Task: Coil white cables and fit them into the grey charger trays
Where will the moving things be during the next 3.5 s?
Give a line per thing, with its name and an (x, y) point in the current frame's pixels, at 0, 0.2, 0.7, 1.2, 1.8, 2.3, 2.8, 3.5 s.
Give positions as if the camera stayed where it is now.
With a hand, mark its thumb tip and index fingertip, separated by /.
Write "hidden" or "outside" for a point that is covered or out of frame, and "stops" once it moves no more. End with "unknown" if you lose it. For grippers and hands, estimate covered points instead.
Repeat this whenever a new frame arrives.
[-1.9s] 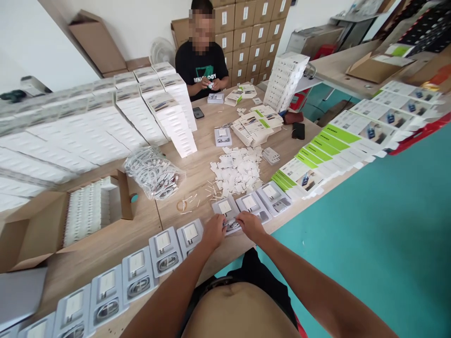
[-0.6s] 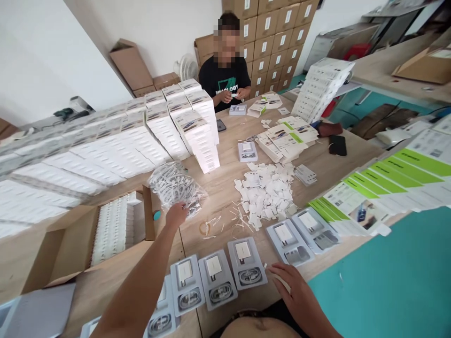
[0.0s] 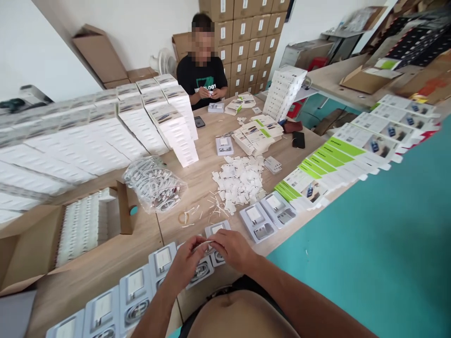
coiled white cable: (205, 246) (215, 259) (224, 253) (220, 245) (224, 257) (225, 254) (260, 252) (268, 229)
left hand: (207, 243)/(208, 246) (212, 252)/(212, 264) (220, 244)/(222, 255) unknown
right hand: (213, 243)/(207, 240) (224, 251)/(219, 250) (227, 241)/(227, 246) (235, 249)/(227, 232) (232, 250)/(232, 253) (229, 248)/(230, 252) (267, 253)/(268, 250) (277, 227)/(274, 228)

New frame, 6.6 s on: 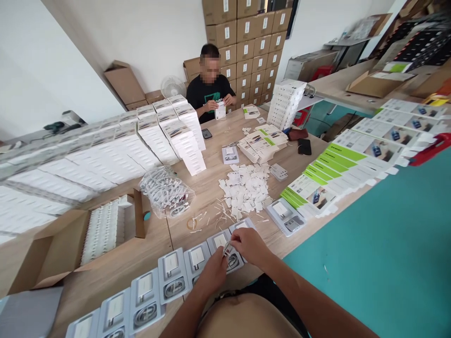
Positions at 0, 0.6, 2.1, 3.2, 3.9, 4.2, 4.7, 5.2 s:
coiled white cable: (228, 248) (231, 242) (230, 250) (296, 223) (293, 224) (293, 223) (293, 224) (290, 227)
left hand: (226, 258)/(228, 260) (226, 250)/(230, 250) (228, 251)/(234, 250) (287, 219)/(290, 219) (289, 224)/(293, 221) (287, 229)/(292, 220) (285, 229)/(290, 220) (283, 232)/(291, 222)
right hand: (233, 243)/(233, 246) (234, 244)/(232, 228) (233, 248)/(236, 248) (304, 219)/(298, 219) (300, 231)/(295, 225) (301, 231)/(296, 228) (303, 229)/(299, 228) (298, 230)/(297, 232)

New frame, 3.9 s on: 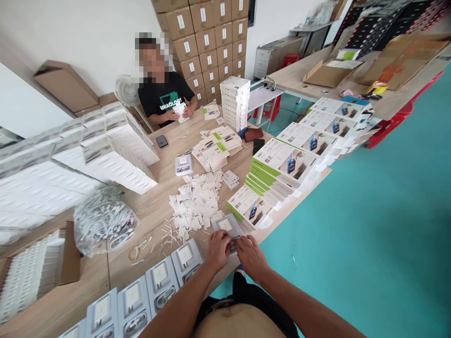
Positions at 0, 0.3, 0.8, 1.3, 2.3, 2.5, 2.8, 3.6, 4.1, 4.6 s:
grey charger tray: (228, 232) (227, 233) (227, 235) (227, 237) (225, 239) (225, 240) (226, 238) (227, 237) (225, 241) (227, 242)
coiled white cable: (233, 244) (232, 244) (232, 246) (229, 249) (235, 247) (236, 246) (245, 240) (234, 245) (230, 253) (231, 254)
left hand: (229, 245)/(234, 240) (225, 252)/(232, 241) (224, 252)/(229, 241) (221, 256)/(229, 244) (231, 263)/(232, 252) (231, 251)/(230, 252) (225, 251)/(225, 253) (230, 250)/(226, 247) (227, 263)/(226, 256) (228, 264)/(228, 260)
right hand: (239, 252)/(234, 245) (238, 253)/(234, 250) (241, 250)/(237, 249) (236, 252)/(236, 253) (244, 249)/(241, 251) (243, 250)/(241, 251) (248, 247)/(247, 248) (241, 250)/(237, 250) (236, 254)/(236, 255) (242, 258)/(232, 251)

